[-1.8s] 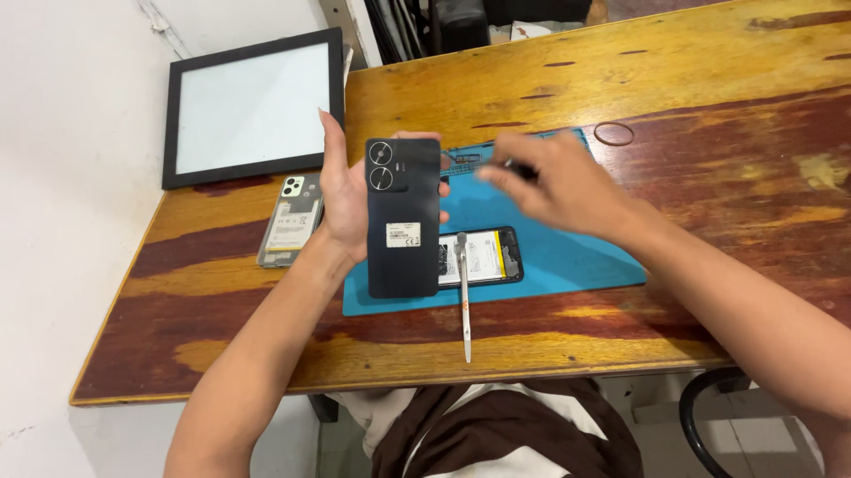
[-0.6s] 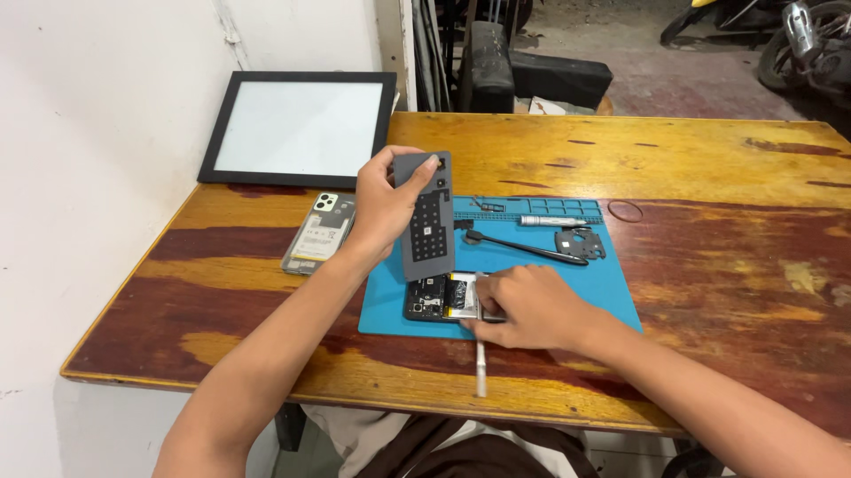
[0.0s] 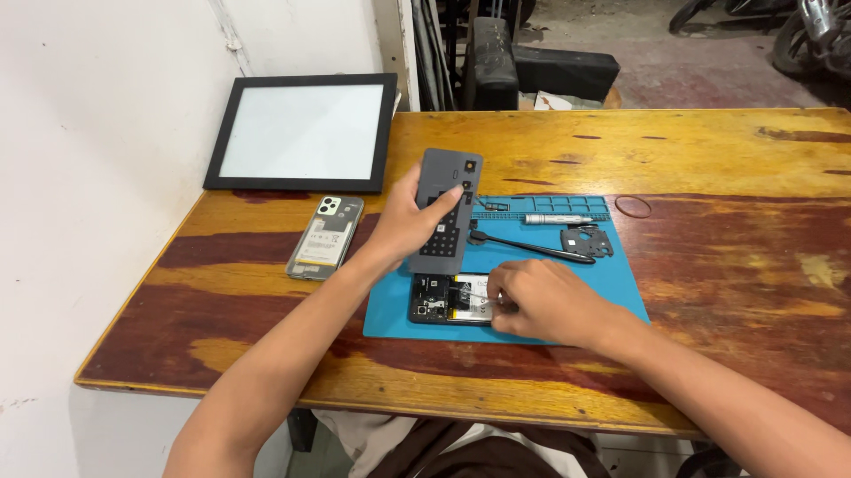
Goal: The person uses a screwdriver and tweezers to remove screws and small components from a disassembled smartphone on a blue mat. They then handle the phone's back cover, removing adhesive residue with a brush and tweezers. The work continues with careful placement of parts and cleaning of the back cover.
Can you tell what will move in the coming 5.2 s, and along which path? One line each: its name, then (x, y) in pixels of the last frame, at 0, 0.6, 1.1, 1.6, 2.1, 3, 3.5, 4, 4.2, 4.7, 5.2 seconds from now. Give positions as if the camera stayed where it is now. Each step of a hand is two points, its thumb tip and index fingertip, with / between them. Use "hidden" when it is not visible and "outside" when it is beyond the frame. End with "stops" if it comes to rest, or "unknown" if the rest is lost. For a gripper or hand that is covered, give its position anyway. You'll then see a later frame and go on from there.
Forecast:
dark gray phone back cover: (444, 212) (449, 228) (461, 233) (471, 250) (471, 249) (470, 247) (470, 247) (462, 237) (455, 231) (445, 205) (442, 200)
silver metal pry tool: (493, 300) (517, 221) (527, 211) (536, 229) (539, 230) (540, 237) (543, 241) (540, 227) (534, 224) (525, 216) (513, 216)
left hand: (459, 188)/(456, 168) (467, 201)/(469, 194) (475, 214)/(469, 188) (489, 214)/(486, 204) (486, 212)/(484, 213) (483, 211)/(483, 213) (482, 208)/(481, 211) (486, 215)/(477, 208) (480, 208)/(466, 194) (478, 201)/(468, 193) (477, 197)/(469, 191)
right hand: (501, 320)/(501, 301) (525, 227)/(509, 211) (528, 219)/(529, 212) (514, 239)/(555, 245) (513, 243)/(557, 248) (525, 251)/(534, 253) (527, 249)/(535, 247) (525, 241)/(539, 238) (518, 238)/(535, 235) (514, 227)/(526, 221) (524, 229)/(490, 201)

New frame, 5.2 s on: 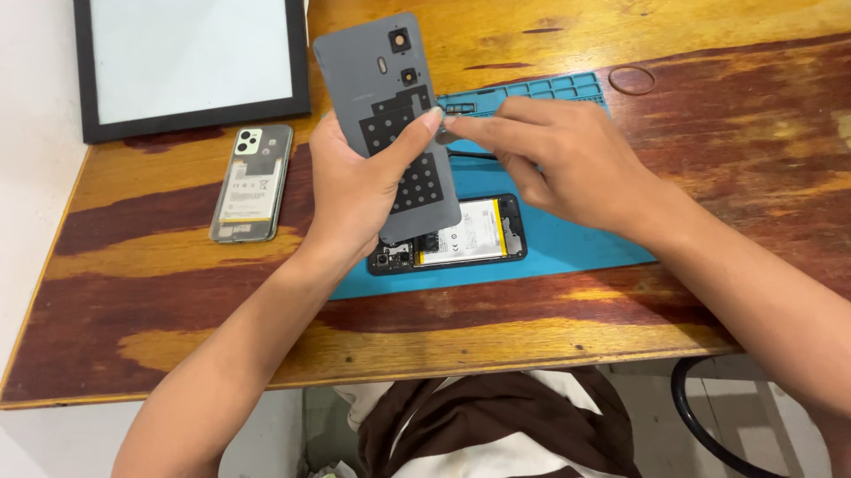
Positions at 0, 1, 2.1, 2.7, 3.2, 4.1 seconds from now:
right hand: (502, 149)/(451, 120) (505, 154)/(455, 133) (501, 162)/(456, 137) (504, 162)/(457, 138) (503, 151)/(463, 124) (496, 161)/(459, 137)

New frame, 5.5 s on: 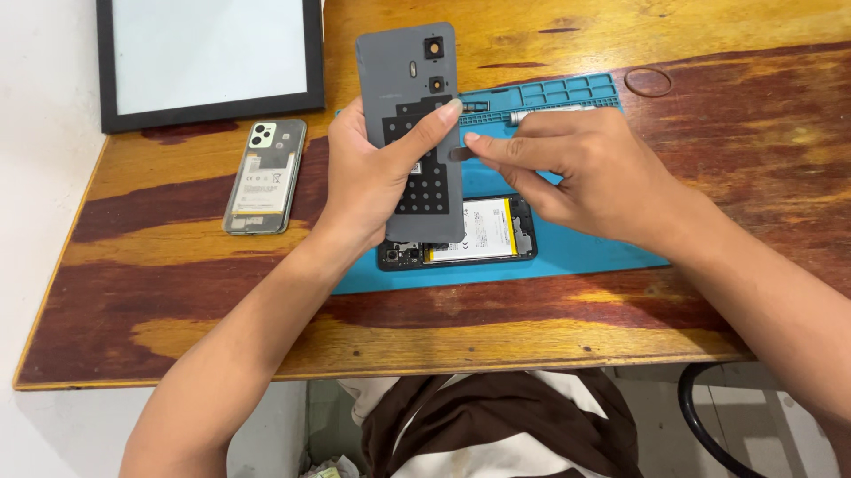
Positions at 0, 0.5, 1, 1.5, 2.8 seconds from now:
dark gray phone back cover: (411, 134) (396, 121) (385, 114) (398, 122) (360, 101)
silver metal pry tool: (491, 157) (485, 171) (475, 191) (489, 149) (472, 200)
left hand: (450, 111)/(441, 106) (433, 98)/(427, 98) (418, 86)/(417, 85) (437, 101)/(428, 96) (394, 68)/(394, 70)
right hand: (502, 170)/(469, 141) (496, 181)/(457, 156) (489, 198)/(450, 174) (507, 162)/(464, 135) (492, 199)/(450, 180)

